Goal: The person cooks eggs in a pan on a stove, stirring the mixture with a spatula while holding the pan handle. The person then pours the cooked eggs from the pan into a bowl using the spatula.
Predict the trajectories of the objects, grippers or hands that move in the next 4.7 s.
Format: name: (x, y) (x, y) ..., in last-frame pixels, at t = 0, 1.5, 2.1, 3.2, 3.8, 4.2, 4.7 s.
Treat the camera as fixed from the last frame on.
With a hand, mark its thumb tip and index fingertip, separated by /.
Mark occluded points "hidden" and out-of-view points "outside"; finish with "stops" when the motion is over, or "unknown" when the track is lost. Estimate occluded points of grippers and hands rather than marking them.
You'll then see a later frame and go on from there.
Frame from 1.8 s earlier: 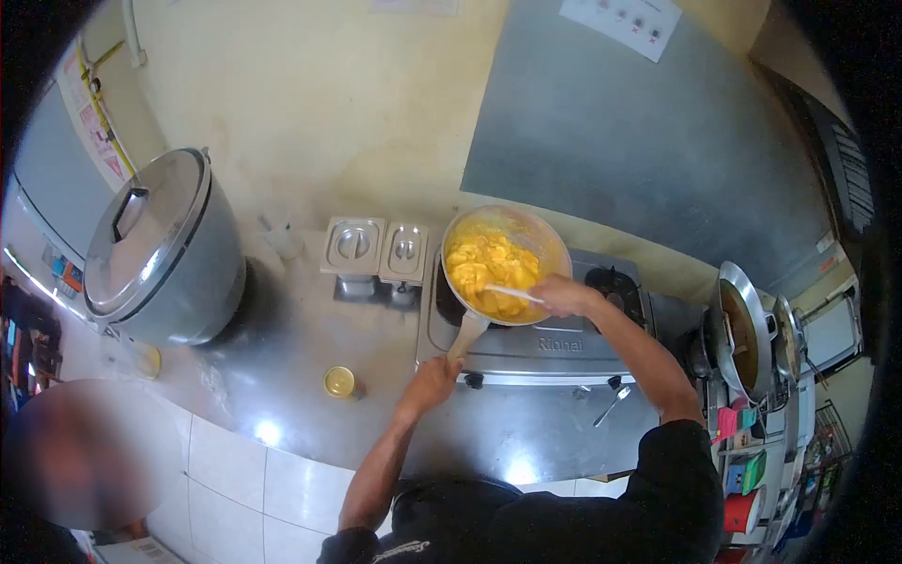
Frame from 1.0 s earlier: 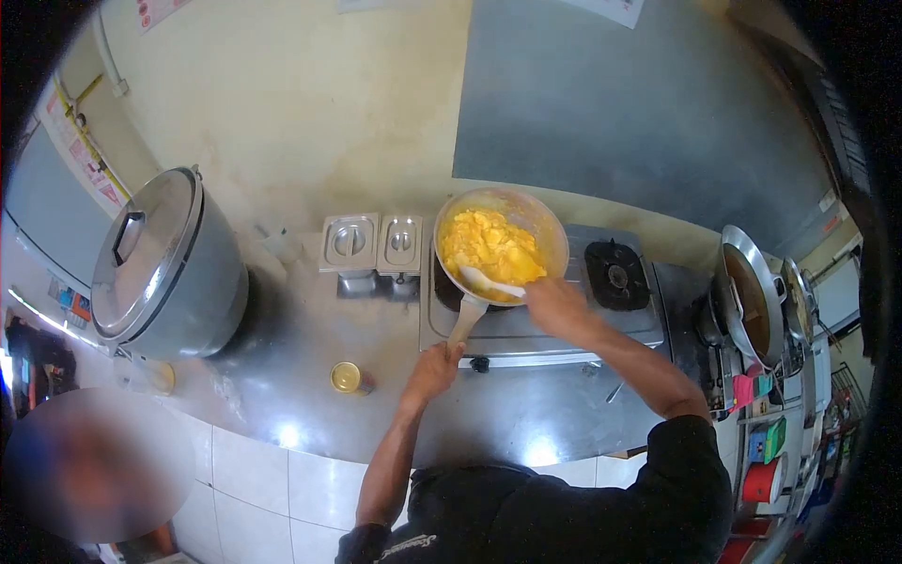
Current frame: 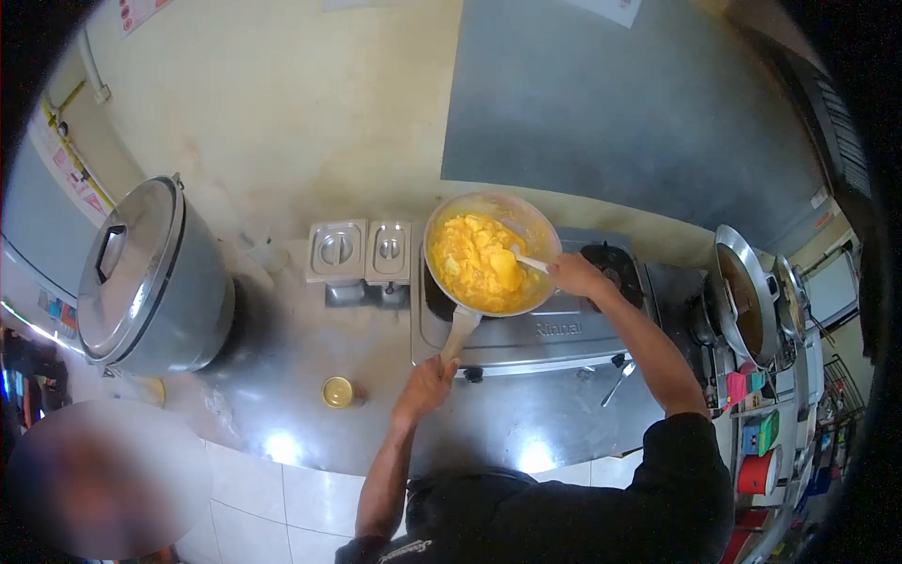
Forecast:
white spatula: (534, 264) (498, 226) (554, 246) (497, 265) (485, 282) (491, 302) (482, 249)
right hand: (549, 268)/(556, 274) (532, 234)/(521, 225) (585, 259)/(583, 255) (527, 284)/(524, 275) (515, 301)/(519, 301) (528, 316)/(533, 315) (499, 270)/(499, 271)

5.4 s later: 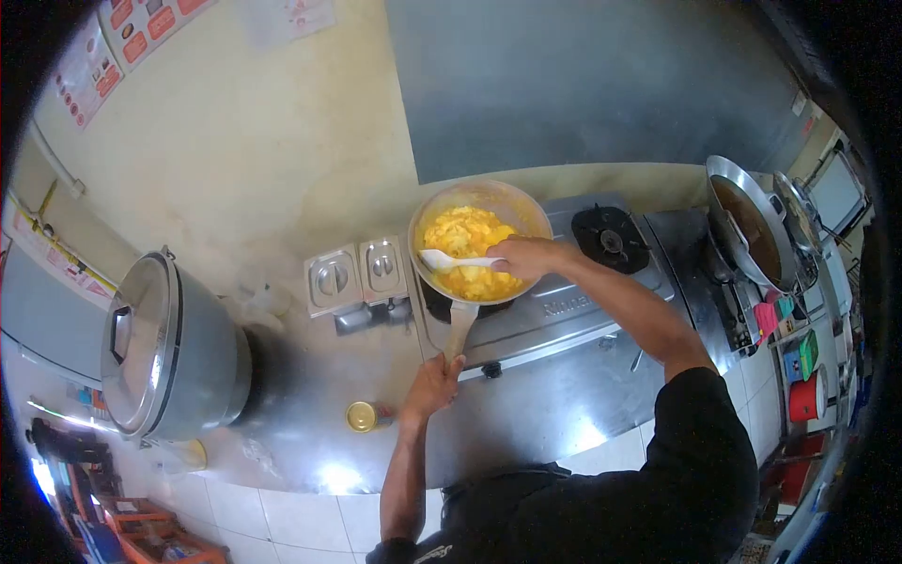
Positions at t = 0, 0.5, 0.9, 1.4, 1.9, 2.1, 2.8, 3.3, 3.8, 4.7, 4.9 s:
white spatula: (465, 262) (464, 235) (461, 236) (450, 249) (511, 290) (474, 287) (527, 212) (478, 212) (518, 205) (506, 273) (517, 260)
right hand: (496, 269)/(495, 266) (484, 248)/(491, 250) (492, 248)/(495, 246) (479, 265)/(481, 265) (551, 282)/(549, 278) (513, 294)/(512, 289) (562, 212)/(563, 207) (511, 204)/(507, 200) (557, 211)/(553, 202) (547, 277)/(546, 266) (557, 271)/(557, 261)

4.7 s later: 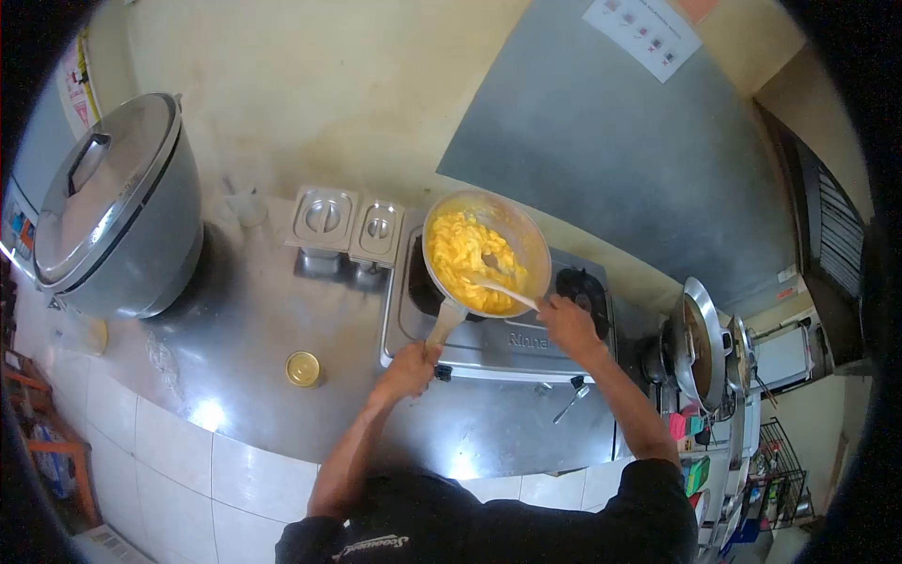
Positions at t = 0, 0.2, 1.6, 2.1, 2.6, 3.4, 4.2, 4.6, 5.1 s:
white spatula: (509, 292) (530, 286) (508, 262) (534, 280) (532, 283) (533, 290) (536, 294) (520, 310) (499, 279)
left hand: (439, 346)/(431, 364) (440, 345)/(432, 363) (409, 358)/(419, 377) (446, 373)/(447, 372) (447, 379)/(444, 372) (444, 383)/(442, 383) (443, 385)/(443, 384) (397, 352)/(423, 371) (448, 355)/(449, 368)
right hand: (544, 311)/(546, 302) (560, 311)/(562, 303) (542, 285)/(545, 282) (578, 297)/(578, 288) (577, 298)/(579, 293) (573, 302)/(577, 295) (577, 308)/(581, 301) (561, 314)/(556, 304) (524, 302)/(522, 292)

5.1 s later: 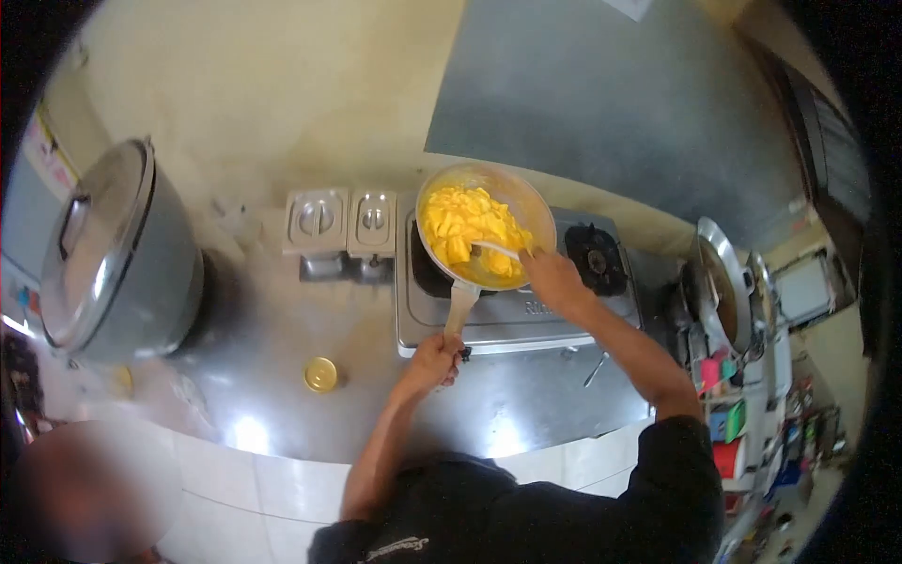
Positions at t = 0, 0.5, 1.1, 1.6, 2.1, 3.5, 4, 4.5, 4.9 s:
white spatula: (502, 250) (557, 266) (521, 240) (565, 251) (516, 225) (533, 246) (500, 244) (492, 242) (508, 208)
right hand: (532, 269)/(528, 259) (584, 253)/(586, 250) (548, 261)/(546, 253) (581, 258)/(584, 257) (532, 254)/(530, 243) (550, 252)/(550, 260) (543, 273)/(530, 253) (528, 267)/(528, 258) (534, 209)/(543, 210)

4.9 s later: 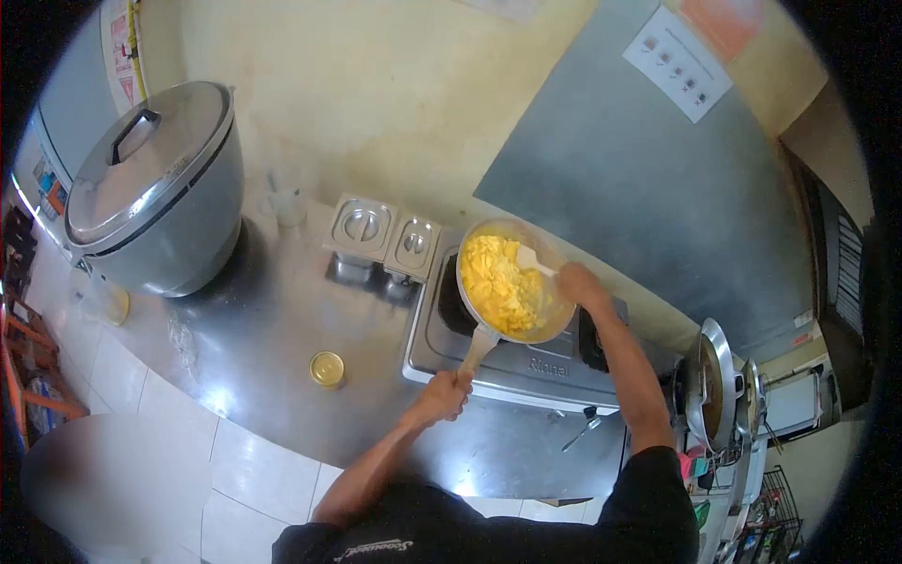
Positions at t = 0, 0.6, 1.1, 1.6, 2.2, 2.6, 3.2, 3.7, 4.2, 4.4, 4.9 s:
beige frying pan: (516, 281) (517, 277) (532, 279) (534, 281) (538, 283) (534, 283) (537, 282) (530, 279) stops
white spatula: (541, 268) (548, 258) (521, 300) (565, 329) (514, 279) (533, 320) (524, 260) (549, 240) (525, 277) (543, 286) (549, 256)
right hand: (564, 276)/(571, 278) (567, 261)/(572, 263) (551, 302)/(552, 303) (595, 334)/(591, 333) (527, 301)/(525, 300) (562, 323)/(559, 322) (544, 281)/(542, 278) (579, 245)/(579, 244) (564, 280)/(551, 272) (585, 294)/(574, 282) (571, 263)/(574, 263)

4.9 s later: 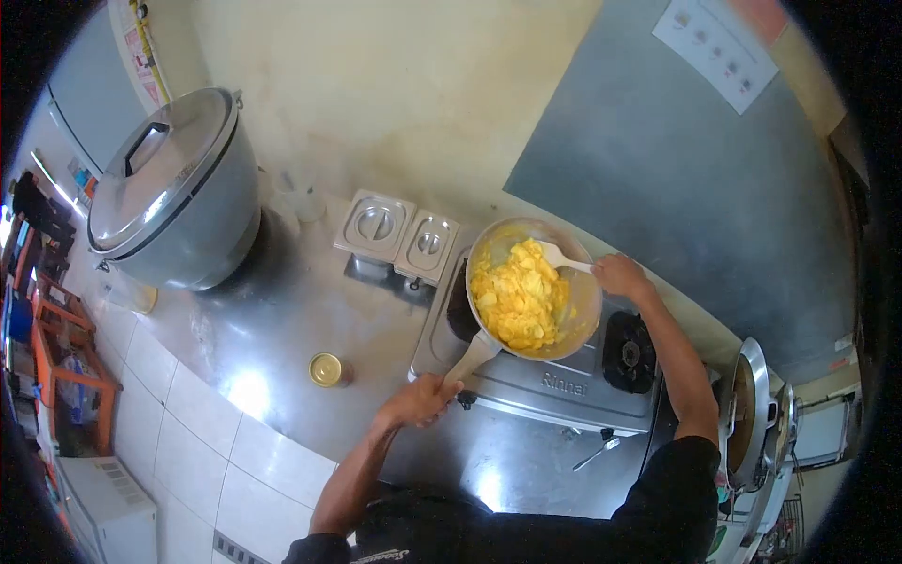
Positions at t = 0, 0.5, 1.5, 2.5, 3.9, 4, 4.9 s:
white spatula: (571, 262) (536, 296) (540, 313) (537, 350) (534, 285) (545, 287) (553, 265)
right hand: (595, 272)/(599, 271) (581, 301)/(574, 291) (585, 322)/(579, 313) (575, 365)/(578, 362) (554, 314)/(553, 313) (571, 311)/(572, 312) (587, 276)/(586, 269)

